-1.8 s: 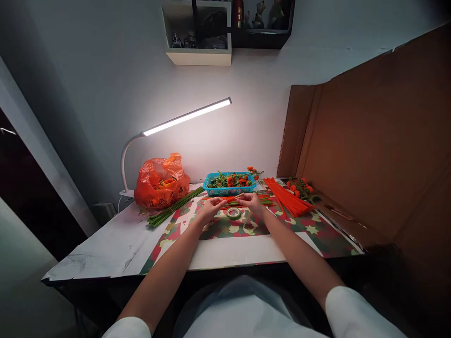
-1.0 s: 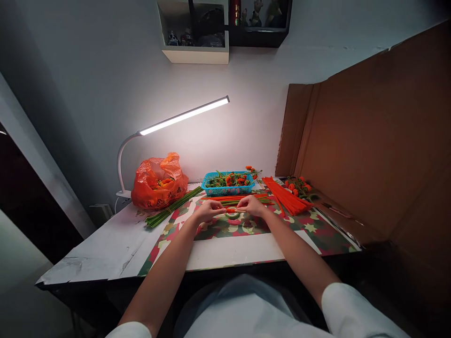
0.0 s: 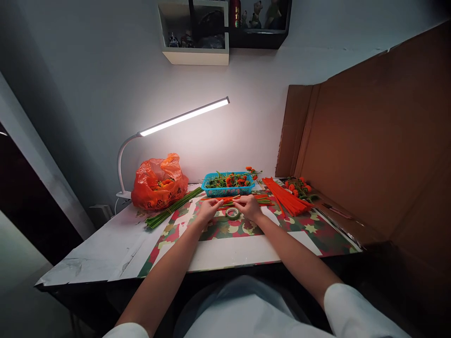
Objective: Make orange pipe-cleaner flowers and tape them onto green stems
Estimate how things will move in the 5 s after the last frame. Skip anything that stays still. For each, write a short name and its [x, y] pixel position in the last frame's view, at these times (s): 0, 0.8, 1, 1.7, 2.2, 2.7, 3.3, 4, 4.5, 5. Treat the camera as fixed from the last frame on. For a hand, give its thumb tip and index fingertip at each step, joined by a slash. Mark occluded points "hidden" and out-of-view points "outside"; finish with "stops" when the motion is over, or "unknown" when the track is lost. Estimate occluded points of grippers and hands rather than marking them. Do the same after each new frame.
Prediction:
wooden stick wrapped with orange pipe cleaner: [228, 200] [232, 209] [232, 204] [231, 202] [233, 210] [229, 199] [232, 206] [232, 201] [230, 196] [236, 209]
left hand: [224, 200]/[221, 207] [231, 208]/[223, 214] [230, 204]/[223, 211] [227, 203]/[220, 210] [232, 210]/[223, 215] [225, 198]/[221, 206] [228, 205]/[221, 211] [228, 202]/[221, 209] [224, 198]/[219, 205] [231, 208]/[225, 214]
right hand: [233, 203]/[231, 204] [236, 205]/[239, 208] [238, 200]/[238, 203] [237, 204]/[238, 206] [239, 207]/[242, 209] [236, 196]/[236, 199] [241, 210]/[243, 209] [240, 198]/[240, 201] [238, 194]/[240, 197] unknown

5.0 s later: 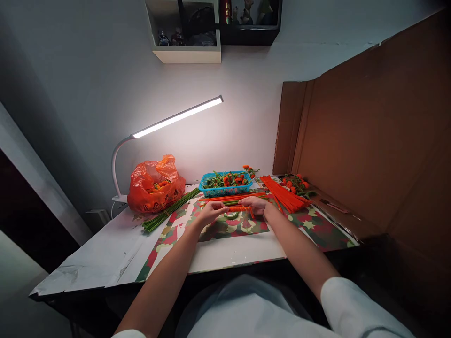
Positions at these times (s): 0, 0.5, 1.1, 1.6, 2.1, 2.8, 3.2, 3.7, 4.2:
wooden stick wrapped with orange pipe cleaner: [233, 208] [230, 201] [230, 201] [229, 201] [228, 201] [228, 203] [232, 213] [229, 207] [228, 198]
left hand: [229, 207]/[223, 214] [225, 204]/[218, 210] [223, 203]/[218, 210] [223, 203]/[218, 209] [225, 203]/[221, 210] [227, 202]/[224, 210] [229, 212]/[224, 218] [228, 207]/[222, 213] [224, 197]/[223, 207]

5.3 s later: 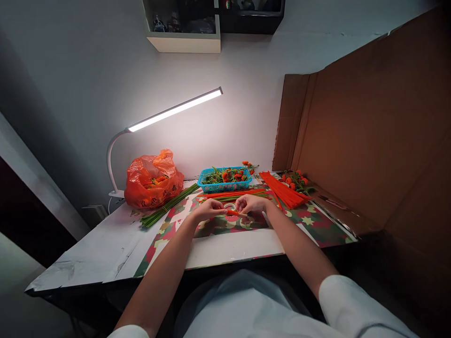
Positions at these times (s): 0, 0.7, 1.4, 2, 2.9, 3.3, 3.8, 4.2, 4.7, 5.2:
wooden stick wrapped with orange pipe cleaner: [232, 213] [231, 212] [230, 204] [230, 203] [227, 202] [228, 202] [225, 203] [224, 202] [223, 194] [222, 199]
left hand: [228, 212]/[222, 216] [228, 212]/[221, 215] [228, 203]/[221, 210] [228, 201]/[220, 210] [226, 201]/[218, 209] [226, 201]/[220, 208] [224, 206]/[219, 203] [220, 208]/[221, 204] [215, 190]/[216, 189] [219, 192]/[221, 195]
right hand: [240, 217]/[236, 211] [241, 213]/[234, 210] [239, 202]/[232, 204] [237, 203]/[231, 203] [235, 202]/[231, 205] [234, 202]/[230, 201] [232, 202]/[228, 205] [231, 202]/[227, 204] [230, 201]/[228, 199] [222, 205]/[223, 204]

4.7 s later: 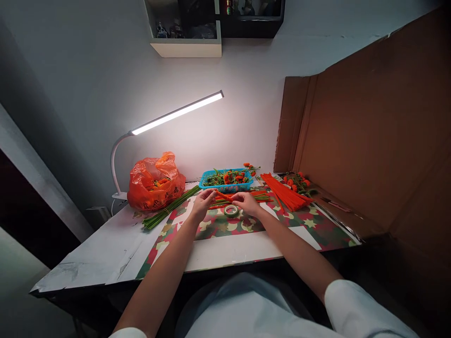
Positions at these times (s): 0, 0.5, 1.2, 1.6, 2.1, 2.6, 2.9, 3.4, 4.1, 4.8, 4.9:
wooden stick wrapped with orange pipe cleaner: [224, 196] [224, 201] [223, 202] [223, 202] [225, 210] [226, 210] [226, 209] [226, 207] [225, 208] [221, 210] [221, 210]
left hand: [217, 192]/[217, 191] [221, 194]/[223, 197] [215, 194]/[217, 195] [218, 193]/[218, 196] [223, 195]/[223, 200] [223, 196]/[222, 201] [225, 196]/[222, 203] [220, 193]/[220, 195] [221, 192]/[221, 198] unknown
right hand: [231, 203]/[229, 201] [223, 207]/[224, 206] [225, 207]/[223, 207] [225, 209]/[223, 207] [223, 202]/[219, 209] [221, 207]/[218, 211] [219, 210]/[222, 213] [225, 202]/[219, 207] [221, 202]/[221, 209] [219, 206]/[215, 209] [219, 206]/[215, 210]

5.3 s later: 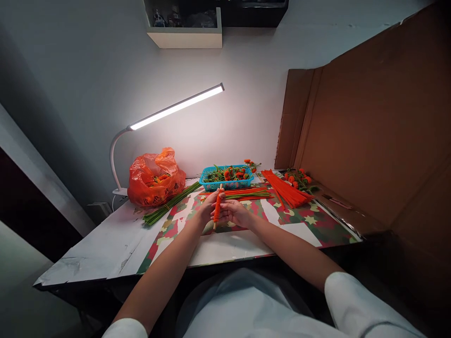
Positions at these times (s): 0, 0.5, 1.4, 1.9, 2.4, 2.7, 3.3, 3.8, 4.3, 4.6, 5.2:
wooden stick wrapped with orange pipe cleaner: [218, 207] [218, 207] [220, 208] [222, 208] [224, 201] stops
left hand: [222, 188]/[223, 196] [222, 189]/[224, 196] [223, 190]/[223, 197] [223, 190]/[223, 194] [217, 186]/[221, 187] [223, 195]/[225, 187] [228, 198]/[225, 199] [222, 192]/[222, 190] [224, 196]/[225, 190] [227, 199]/[225, 197] [218, 190]/[223, 185]
right hand: [218, 204]/[213, 207] [218, 204]/[213, 207] [219, 205]/[217, 208] [220, 204]/[217, 208] [224, 201]/[221, 205] [226, 200]/[224, 203] [221, 212]/[227, 212] [227, 198]/[222, 206] [225, 208]/[223, 209] stops

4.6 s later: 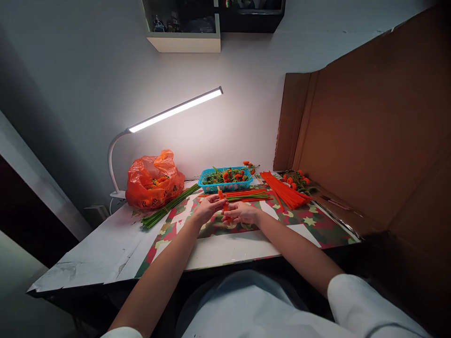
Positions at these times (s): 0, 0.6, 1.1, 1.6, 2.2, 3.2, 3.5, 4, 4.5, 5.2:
left hand: [226, 201]/[225, 199] [217, 192]/[222, 187] [221, 194]/[222, 195] [224, 196]/[222, 200] [222, 193]/[227, 194] [226, 200]/[233, 200] [226, 200]/[232, 200] [228, 199]/[228, 202] stops
right hand: [223, 214]/[223, 214] [225, 212]/[222, 214] [223, 217]/[224, 217] [219, 220]/[224, 219] [225, 208]/[224, 212] [225, 207]/[224, 209] stops

